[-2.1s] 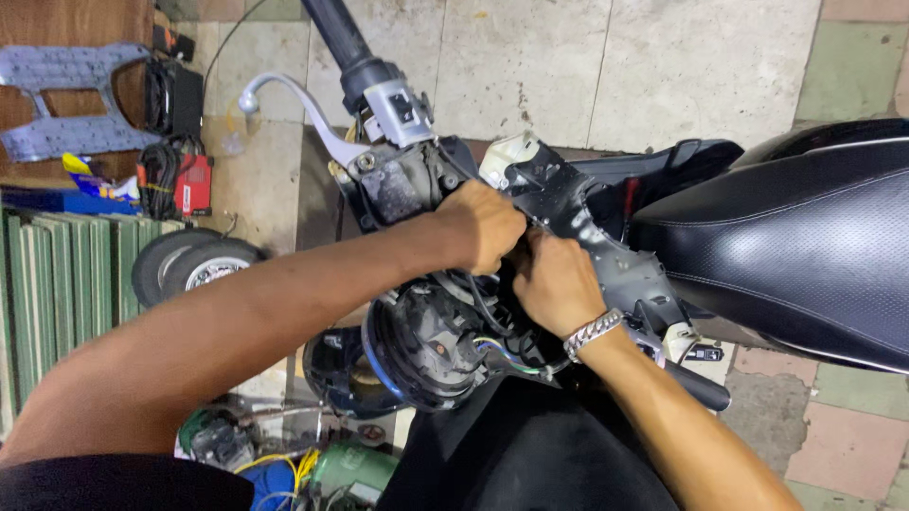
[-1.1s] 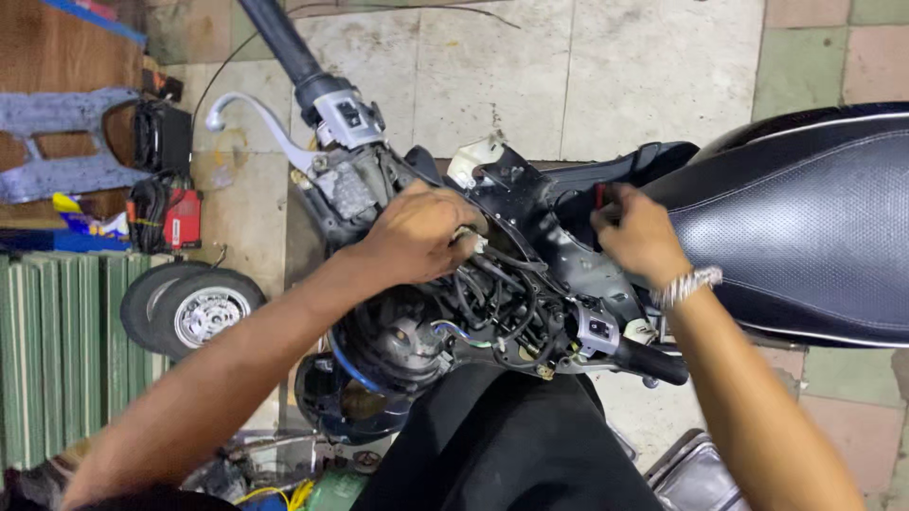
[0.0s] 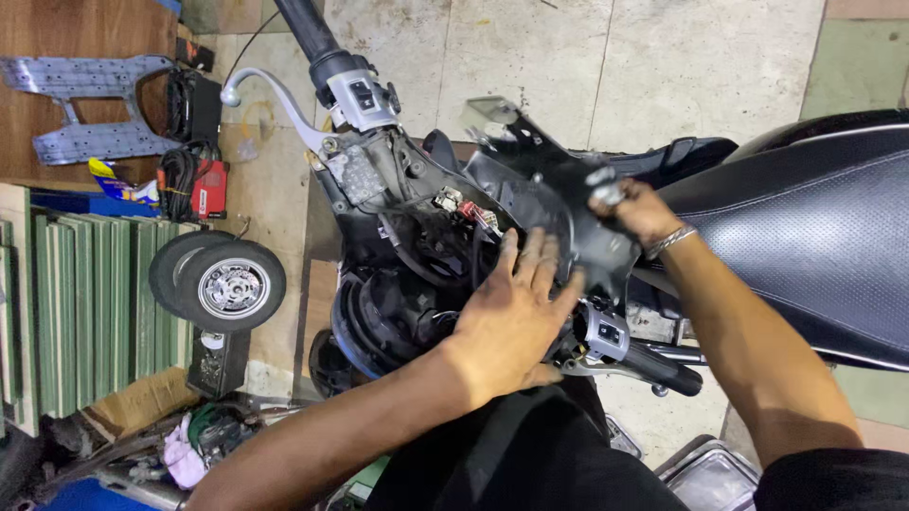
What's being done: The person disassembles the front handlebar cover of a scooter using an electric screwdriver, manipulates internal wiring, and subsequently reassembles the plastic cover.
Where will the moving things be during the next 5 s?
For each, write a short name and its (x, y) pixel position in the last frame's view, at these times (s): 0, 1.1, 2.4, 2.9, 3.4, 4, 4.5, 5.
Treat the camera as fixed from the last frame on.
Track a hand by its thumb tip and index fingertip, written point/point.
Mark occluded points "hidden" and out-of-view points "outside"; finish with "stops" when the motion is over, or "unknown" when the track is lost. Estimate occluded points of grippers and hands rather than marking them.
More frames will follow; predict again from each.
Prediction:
black handlebar cover with display: (561, 199) (381, 341) (421, 289) (415, 285) (411, 276) (411, 268) (434, 270) (424, 282)
scooter handlebar with grips and headlight: (462, 263) (417, 289) stops
left hand: (549, 371)/(567, 269) (237, 279)/(276, 256) (314, 165)/(344, 204) (358, 305)/(311, 242) (418, 367)/(348, 264) (464, 430)/(465, 362) (549, 369)/(593, 328) (502, 394)/(592, 318)
right hand: (589, 204)/(591, 195) (377, 448)/(353, 429) (522, 265)/(512, 251) (482, 391)/(545, 270) (502, 371)/(555, 271) (646, 369)/(673, 344) (584, 375)/(580, 369) (574, 380)/(570, 371)

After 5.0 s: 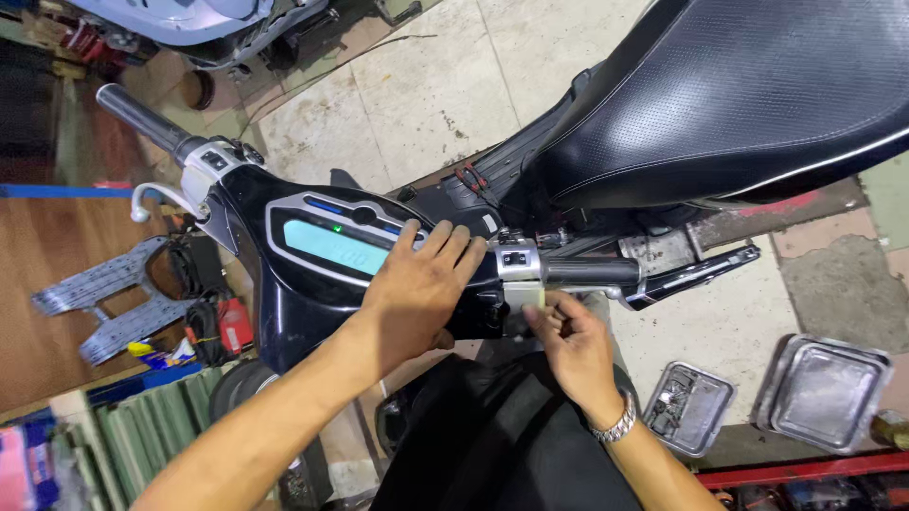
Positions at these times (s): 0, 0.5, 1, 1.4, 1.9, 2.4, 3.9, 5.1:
black handlebar cover with display: (334, 277) (331, 274) (335, 277) (329, 277) (372, 295) (377, 297) (286, 317) (253, 310)
scooter handlebar with grips and headlight: (338, 291) (331, 290) (332, 292) (326, 291) (363, 310) (362, 313) (288, 270) (286, 241)
left hand: (451, 345)/(484, 237) (454, 348)/(483, 236) (472, 350)/(480, 237) (473, 346)/(467, 240) (526, 291)/(532, 243) (524, 290)/(530, 276) (344, 450)/(318, 451) (311, 380)/(260, 348)
right hand: (528, 308)/(527, 304) (526, 313)/(525, 302) (520, 327)/(512, 306) (511, 331)/(507, 321) (517, 325)/(515, 315) (582, 309)/(585, 301) (398, 364)/(387, 332) (364, 396)/(357, 338)

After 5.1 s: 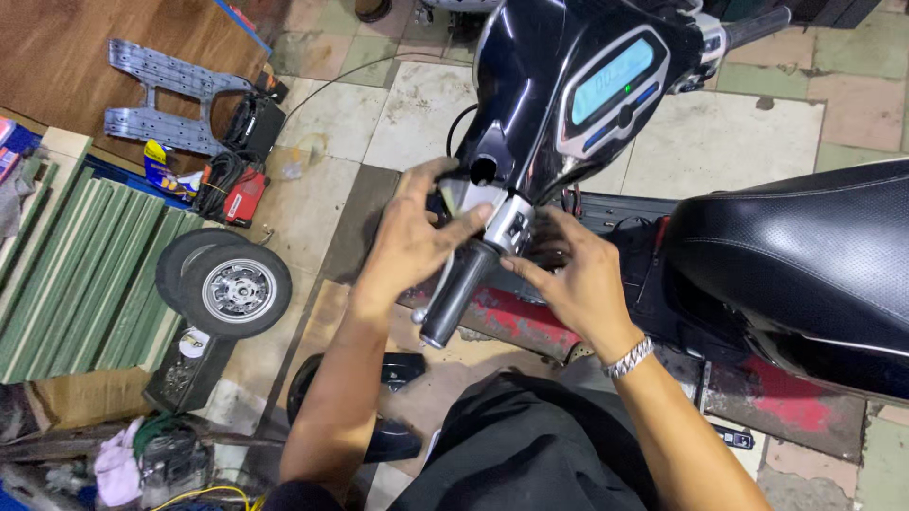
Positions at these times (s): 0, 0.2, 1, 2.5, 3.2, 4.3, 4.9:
black handlebar cover with display: (561, 92) (559, 81) (571, 78) (569, 100) (580, 94) (499, 192) (491, 203)
scooter handlebar with grips and headlight: (547, 92) (546, 97) (555, 105) (558, 114) (566, 103) (489, 183) (480, 195)
left hand: (483, 215)/(447, 162) (492, 213)/(452, 154) (517, 194)/(461, 159) (500, 220)/(475, 136) (517, 251)/(515, 138) (649, 174)/(650, 152) (705, 4)/outside
right hand: (506, 267)/(540, 213) (508, 271)/(540, 212) (494, 247)/(544, 218) (481, 243)/(546, 193) (536, 214)/(532, 227) (552, 174)/(540, 162) (718, 96)/(721, 97)

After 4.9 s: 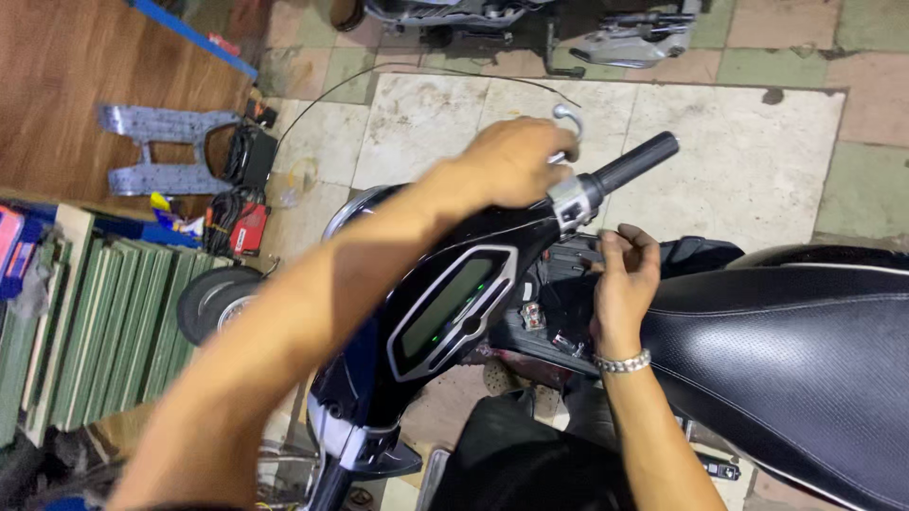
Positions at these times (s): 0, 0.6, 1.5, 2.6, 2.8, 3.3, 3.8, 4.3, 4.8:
black handlebar cover with display: (426, 291) (422, 313) (423, 314) (415, 315) (413, 314) (400, 306) (354, 291) (347, 280) (360, 272)
scooter handlebar with grips and headlight: (415, 284) (410, 303) (412, 304) (405, 305) (402, 305) (389, 295) (339, 279) (334, 268) (346, 260)
left hand: (564, 172)/(571, 152) (562, 182)/(557, 172) (567, 190)/(557, 180) (560, 182)/(552, 171) (557, 182)/(556, 170) (553, 186)/(575, 182) (581, 214)/(574, 167) (586, 192)/(556, 168) (571, 178)/(535, 163)
right hand: (608, 234)/(615, 229) (562, 208)/(580, 188) (569, 214)/(579, 184) (564, 205)/(582, 178) (565, 211)/(580, 180) (579, 204)/(585, 198) (569, 231)/(554, 236) (562, 220)/(548, 200) (580, 225)/(548, 219)

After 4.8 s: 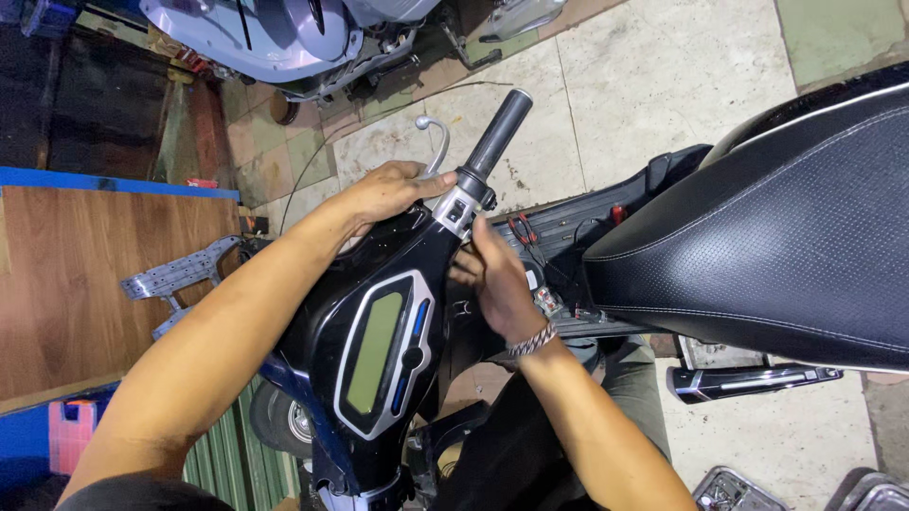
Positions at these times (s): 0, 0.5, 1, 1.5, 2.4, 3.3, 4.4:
black handlebar cover with display: (355, 334) (353, 332) (365, 329) (360, 339) (339, 353) (340, 358) (323, 378)
scooter handlebar with grips and headlight: (338, 329) (338, 326) (349, 328) (344, 338) (324, 358) (324, 360) (308, 382)
left hand: (451, 178)/(427, 176) (441, 170)/(441, 189) (347, 219)/(346, 231) (278, 338)/(275, 303) (339, 496)/(296, 436) (327, 506)/(287, 436) outside/(289, 456)
right hand: (482, 215)/(457, 222) (471, 187)/(454, 206) (447, 266)/(449, 268) (420, 347)/(429, 320) (398, 481)/(401, 464) (383, 479)/(397, 461) (401, 461)/(409, 448)

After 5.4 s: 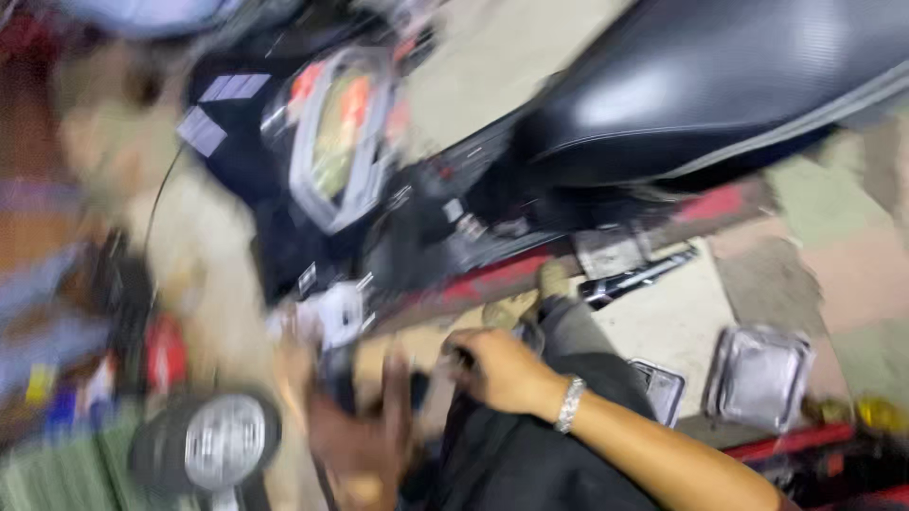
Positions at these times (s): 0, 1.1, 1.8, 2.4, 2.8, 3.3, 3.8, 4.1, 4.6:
black handlebar cover with display: (305, 135) (305, 135) (305, 135) (305, 135) (306, 174) (312, 145) (311, 144) (310, 142) (319, 142)
scooter handlebar with grips and headlight: (287, 135) (287, 135) (287, 135) (287, 135) (290, 183) (298, 155) (296, 150) (295, 147) (303, 146)
screwdriver with yellow and black handle: hidden outside outside (834, 446) (545, 333) (471, 287) (483, 271) (489, 258) (445, 337)
left hand: (404, 355)/(342, 330) outside outside outside/(906, 484) (376, 342)/(262, 339) (390, 306)/(264, 284) (385, 305)/(261, 280) (384, 305)/(266, 280) (390, 320)/(274, 290)
right hand: (445, 375)/(450, 353) outside unknown

